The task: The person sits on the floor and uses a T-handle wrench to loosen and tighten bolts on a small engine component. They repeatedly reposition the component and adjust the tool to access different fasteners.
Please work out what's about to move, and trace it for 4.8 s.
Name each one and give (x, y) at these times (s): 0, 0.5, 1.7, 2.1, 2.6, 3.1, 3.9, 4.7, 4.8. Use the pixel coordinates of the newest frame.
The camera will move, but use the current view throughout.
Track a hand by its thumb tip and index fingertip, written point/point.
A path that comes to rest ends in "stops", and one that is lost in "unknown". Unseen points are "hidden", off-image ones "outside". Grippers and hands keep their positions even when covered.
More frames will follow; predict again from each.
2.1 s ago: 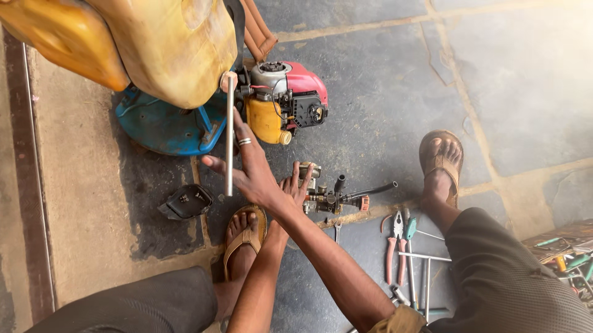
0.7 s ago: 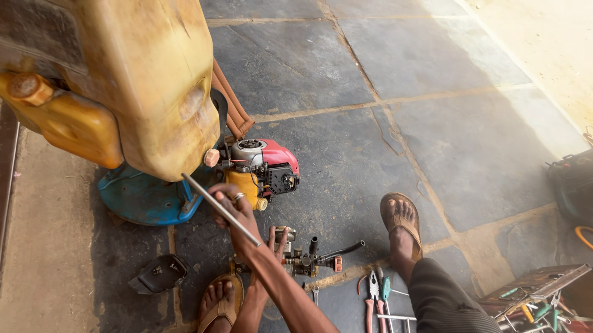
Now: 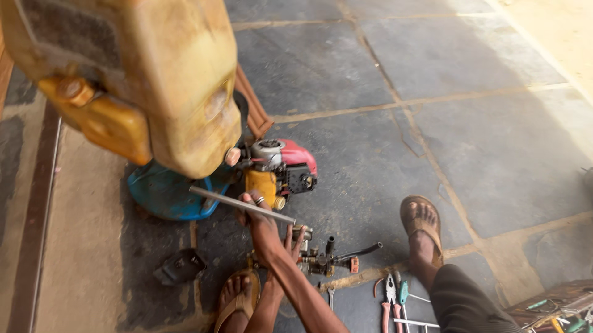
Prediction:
steel T-handle socket wrench: (245, 206) (259, 208) (248, 204) (247, 204) (244, 202) (250, 204) (254, 216) (239, 234) (240, 233)
metal and brass sprayer pump body: (298, 250) (292, 250) (292, 250) (291, 250) (290, 251) (293, 250) (284, 255) (293, 247) (294, 248)
left hand: (301, 259)/(307, 230) (305, 258)/(300, 230) (301, 257)/(302, 228) (295, 257)/(302, 227) (300, 254)/(302, 227) (301, 256)/(302, 228) (292, 265)/(297, 244) (309, 257)/(299, 229) (309, 257)/(299, 230)
right hand: (248, 194)/(242, 209) (256, 188)/(257, 217) (254, 201)/(247, 203) (237, 205)/(242, 186) (252, 192)/(241, 213) (231, 209)/(235, 199) (259, 189)/(246, 219) (230, 231)/(227, 236) (232, 228)/(230, 232)

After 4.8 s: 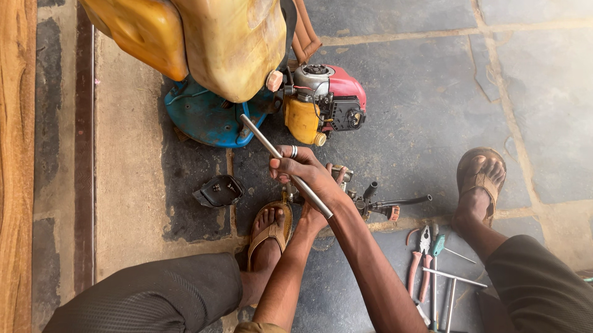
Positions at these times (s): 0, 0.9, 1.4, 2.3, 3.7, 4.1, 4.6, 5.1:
steel T-handle socket wrench: (285, 167) (273, 144) (264, 158) (252, 167) (273, 149) (268, 155) (289, 149) (278, 154)
left hand: (350, 200)/(343, 171) (341, 198)/(339, 168) (324, 210)/(342, 167) (326, 209)/(341, 169) (327, 201)/(342, 166) (330, 199)/(345, 164) (343, 192)/(347, 164) (339, 192)/(346, 164)
right hand: (276, 161)/(274, 166) (270, 152)/(272, 148) (250, 152)/(249, 142) (220, 181)/(241, 169) (274, 154)/(270, 155) (255, 166)/(256, 142) (301, 136)/(281, 158) (286, 145)/(260, 141)

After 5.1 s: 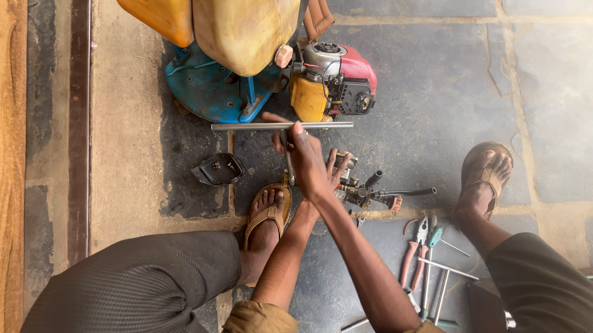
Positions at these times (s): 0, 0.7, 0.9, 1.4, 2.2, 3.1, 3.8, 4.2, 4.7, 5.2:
steel T-handle socket wrench: (286, 134) (292, 130) (282, 130) (290, 130) (298, 127) (331, 184) (402, 285) (372, 280) (371, 292) (367, 308)
metal and brass sprayer pump body: (336, 179) (337, 179) (337, 179) (339, 177) (338, 178) (320, 178) (332, 182) (331, 183) (329, 187) (329, 187)
left hand: (341, 178)/(351, 151) (326, 186)/(348, 158) (325, 177)/(347, 153) (342, 179)/(352, 151) (342, 182)/(347, 154) (347, 182)/(344, 161) (327, 198)/(352, 155) (331, 210)/(352, 157) (328, 213)/(348, 165) (328, 211)/(350, 166)
right hand: (296, 125)/(268, 119) (275, 137)/(276, 123) (292, 133)/(270, 121) (306, 120)/(286, 134) (285, 130)/(292, 109) (321, 120)/(322, 165) (418, 248)/(392, 250) (375, 245)/(368, 242) (356, 232)/(369, 229) (353, 198)/(367, 204)

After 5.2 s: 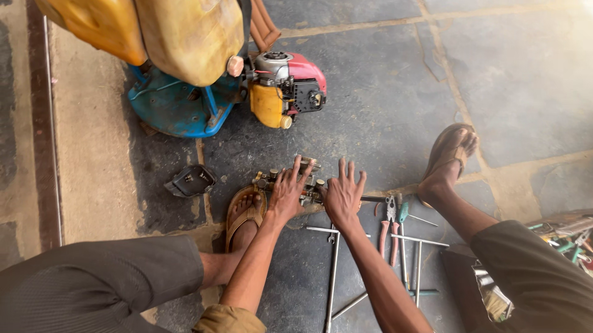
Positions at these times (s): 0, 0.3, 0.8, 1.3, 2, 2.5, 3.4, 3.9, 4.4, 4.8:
orange pipe assembly with valve and black hose: (316, 194) (314, 195) (320, 190) (316, 190) (314, 192) (311, 204) (304, 207) stops
small metal bolt: hidden hidden hidden hidden hidden hidden hidden hidden (256, 188) (234, 184)
left hand: (301, 206)/(312, 158) (302, 208)/(313, 159) (302, 203)/(310, 149) (303, 204)/(309, 150) (302, 209)/(308, 155) (299, 212)/(310, 167) (261, 199)/(256, 197) (255, 198)/(247, 201) (266, 184)/(257, 185) (241, 179)/(241, 180)
right hand: (320, 188)/(333, 192) (327, 182)/(327, 187) (368, 192)/(371, 194) (318, 201)/(328, 202) (330, 205)/(334, 205) (326, 214)/(324, 208) (321, 218)/(327, 216) (318, 214)/(322, 215) (314, 215)/(323, 215) (313, 217)/(321, 213)

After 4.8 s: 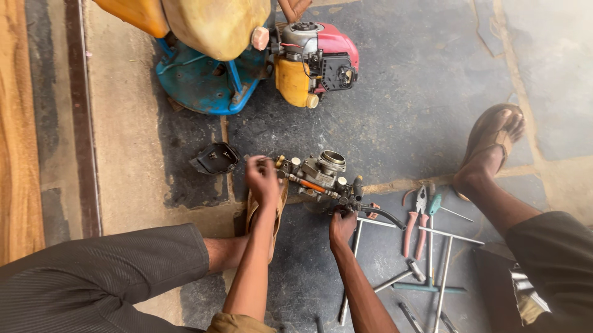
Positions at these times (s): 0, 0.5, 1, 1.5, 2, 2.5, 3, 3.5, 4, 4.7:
orange pipe assembly with valve and black hose: (327, 192) (326, 193) (327, 197) (327, 192) (321, 190) (330, 191) (327, 192) (334, 197) (335, 222) (318, 251)
small metal bolt: (258, 164) (230, 170) (229, 167) (247, 190) (271, 174) (241, 162) hidden hidden hidden hidden
left hand: (265, 159)/(266, 160) (234, 176)/(229, 173) (230, 175)/(230, 170) (236, 180)/(240, 178) (267, 163)/(278, 171) (233, 154)/(240, 158) (216, 152)/(214, 150) (338, 176)/(339, 149) (320, 179)/(338, 155) (324, 164)/(338, 145)
right hand: (337, 202)/(346, 199) (333, 206)/(334, 205) (333, 208)/(336, 206) (295, 204)/(292, 199) (277, 189)/(272, 172) (301, 176)/(294, 171) (380, 156)/(376, 150) (333, 209)/(339, 192) (319, 207)/(318, 202) (310, 248)/(315, 255)

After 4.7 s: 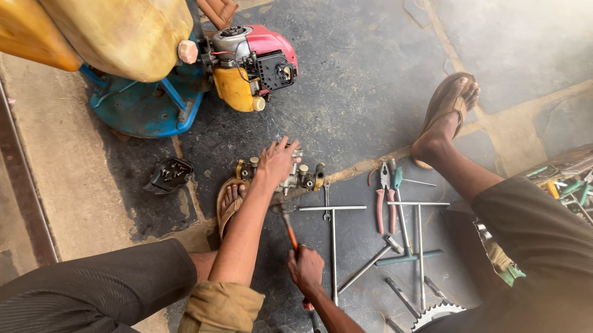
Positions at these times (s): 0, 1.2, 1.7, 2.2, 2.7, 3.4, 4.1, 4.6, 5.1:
steel T-handle socket wrench: (334, 245) (334, 243) (337, 247) (371, 270) (380, 275) (365, 241) (364, 235) (363, 235) (355, 240)
metal and brass sprayer pump body: (283, 171) (283, 155) (284, 154) (285, 151) (283, 152) (285, 153) (284, 153) (280, 155) (279, 154)
orange pipe assembly with valve and black hose: (296, 248) (356, 152) stops
left hand: (287, 161)/(296, 140) (311, 156)/(307, 125) (314, 157)/(300, 116) (314, 154)/(302, 115) (314, 154)/(302, 118) (323, 155)/(304, 122) (323, 154)/(304, 124) (317, 153)/(301, 128) (317, 155)/(301, 130)
right hand: (289, 246)/(296, 252) (331, 219)/(340, 209) (334, 217)/(334, 211) (360, 247)/(356, 243) (400, 288)/(387, 284) (388, 261)/(375, 258) (389, 257)/(377, 252) (383, 263)/(376, 262) (372, 271)/(368, 273)

